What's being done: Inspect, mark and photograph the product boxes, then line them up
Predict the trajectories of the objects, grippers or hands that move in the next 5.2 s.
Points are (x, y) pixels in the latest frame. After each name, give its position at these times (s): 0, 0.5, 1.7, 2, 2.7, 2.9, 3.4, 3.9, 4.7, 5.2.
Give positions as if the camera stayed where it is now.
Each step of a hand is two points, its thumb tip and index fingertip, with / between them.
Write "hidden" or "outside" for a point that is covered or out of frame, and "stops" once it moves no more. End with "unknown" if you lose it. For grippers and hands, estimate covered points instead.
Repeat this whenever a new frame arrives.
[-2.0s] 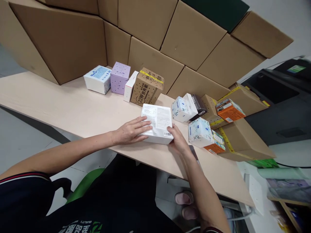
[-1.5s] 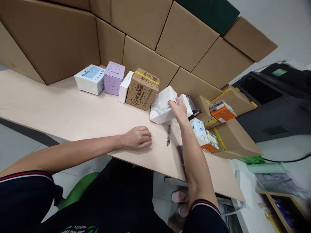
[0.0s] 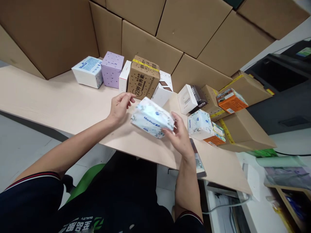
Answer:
black pen: (168, 124) (168, 124) (172, 121) (170, 124) (196, 121) (195, 126) (187, 119) (183, 118) (183, 118) (176, 133)
left hand: (132, 95)/(137, 99) (140, 98)/(137, 109) (142, 108)/(140, 107) (144, 114)/(141, 114) (146, 124)/(148, 109) (147, 128)/(150, 112) (147, 130)/(151, 120) stops
right hand: (163, 128)/(169, 112) (166, 122)/(160, 122) (169, 129)/(169, 124) (169, 125)/(170, 118) (191, 124)/(194, 118) (195, 119)/(193, 122) (175, 112)/(176, 116) (171, 114)/(171, 118) (171, 113)/(171, 117) (176, 135)/(173, 123)

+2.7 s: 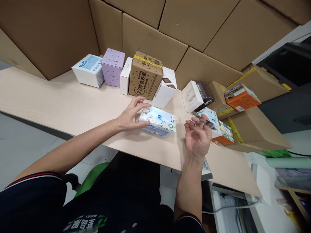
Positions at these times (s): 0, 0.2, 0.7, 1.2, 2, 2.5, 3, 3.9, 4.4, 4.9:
floral tissue pack: (158, 121) (158, 121) (158, 123) (157, 123) (158, 124) (159, 124) (158, 122) (157, 113) (158, 113) (152, 108)
black pen: (203, 121) (202, 127) (194, 119) (189, 119) (188, 118) (181, 133) (171, 139) (172, 135) stops
smartphone: (207, 169) (207, 169) (207, 169) (207, 169) (207, 169) (207, 169) (207, 169) (195, 155) (196, 147) hidden
left hand: (148, 124)/(151, 108) (149, 128)/(153, 111) (149, 131)/(154, 119) (150, 130)/(155, 120) (149, 130)/(155, 119) (149, 130)/(155, 119) (148, 127)/(154, 117) (146, 115)/(149, 106) stops
right hand: (197, 124)/(200, 117) (201, 119)/(199, 122) (180, 112)/(181, 115) (175, 113)/(176, 117) (175, 112)/(175, 117) (180, 134)/(177, 123) (174, 135)/(168, 131) (190, 157)/(201, 148) (205, 144)/(190, 132) (177, 125)/(158, 118)

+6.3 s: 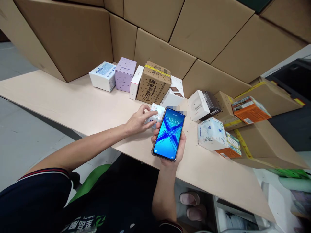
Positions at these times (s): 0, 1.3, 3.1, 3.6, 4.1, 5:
floral tissue pack: (157, 114) (161, 117) (140, 98) (143, 96) stops
smartphone: (169, 134) (194, 162) (209, 174) stops
white power bank box: (198, 106) (198, 106) (192, 116) (160, 121) (158, 126) (165, 121)
left hand: (154, 121)/(157, 113) (149, 121)/(152, 105) (142, 107)/(148, 105) (143, 102)/(147, 104) (148, 102)/(147, 98) (145, 109)/(137, 121)
right hand: (181, 129)/(164, 121) (192, 166)/(196, 158) (211, 143)/(215, 131) (178, 134)/(179, 124) (180, 135)/(186, 121) (180, 135)/(182, 129)

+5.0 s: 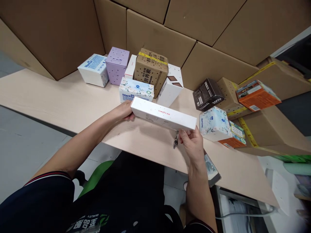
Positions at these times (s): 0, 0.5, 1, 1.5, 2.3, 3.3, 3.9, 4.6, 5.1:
black pen: (176, 140) (176, 140) (176, 140) (176, 140) (177, 131) (219, 175) (211, 162) (178, 138) (170, 136)
white power bank box: (163, 115) (160, 117) (155, 119) (157, 122) (159, 107) (165, 117) stops
left hand: (141, 103)/(133, 116) (144, 102)/(133, 112) (146, 98)/(146, 95) (143, 119)/(150, 103) (150, 116)/(145, 100) (153, 122)/(152, 107) (152, 121)/(153, 108) (151, 121)/(153, 105) (151, 121)/(153, 106)
right hand: (179, 128)/(181, 121) (176, 129)/(176, 133) (179, 126)/(177, 122) (186, 123)/(177, 123) (177, 134)/(175, 126) (187, 138)/(190, 134) (181, 128)/(180, 126) (184, 134)/(178, 125) (187, 138)/(191, 127)

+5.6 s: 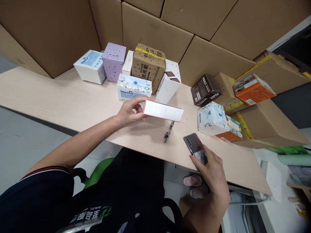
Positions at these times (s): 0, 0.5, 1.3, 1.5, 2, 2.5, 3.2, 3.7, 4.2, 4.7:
smartphone: (196, 151) (213, 162) (162, 146) (166, 143) (166, 143) (164, 144) (202, 149) (197, 146) (196, 146) (210, 159)
white power bank box: (163, 111) (163, 110) (149, 107) (152, 109) (157, 112) (157, 112) (166, 115) (167, 123) (121, 100) (125, 95)
left hand: (150, 116)/(150, 101) (149, 115)/(151, 101) (147, 114)/(150, 101) (148, 115)/(152, 102) (150, 118)/(154, 105) (149, 117)/(153, 105) (149, 117)/(153, 105) (153, 127)/(159, 120) (124, 107)/(138, 102) (147, 102)/(154, 99)
right hand: (192, 155)/(200, 145) (214, 168)/(210, 146) (178, 135)/(144, 132) (183, 132)/(150, 125) (187, 133)/(155, 126) (185, 134)/(157, 130) (197, 151)/(208, 142) (191, 150)/(200, 141) (192, 149)/(195, 142) (209, 136)/(225, 129)

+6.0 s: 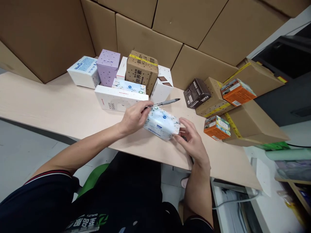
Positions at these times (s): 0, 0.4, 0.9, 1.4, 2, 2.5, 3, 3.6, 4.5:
black pen: (163, 104) (176, 124) (185, 135) (198, 145) (194, 146) (196, 146) (194, 145) (188, 142) (173, 150)
floral tissue pack: (162, 123) (162, 121) (161, 120) (167, 130) (165, 129) (167, 122) (168, 122) (165, 130) (165, 130)
left hand: (149, 109)/(152, 104) (154, 129)/(158, 121) (148, 112)/(144, 109) (150, 119)/(144, 124) (152, 114)/(143, 128) (153, 112)/(142, 122) (151, 116)/(151, 108) (147, 127)/(152, 125) (154, 137)/(162, 119)
right hand: (176, 134)/(179, 120) (178, 120)/(177, 118) (178, 123)/(174, 126) (191, 123)/(186, 128) (183, 125)/(181, 130) (190, 124)/(186, 129) (185, 125)/(185, 124) (186, 125)/(184, 124) (191, 131)/(189, 125)

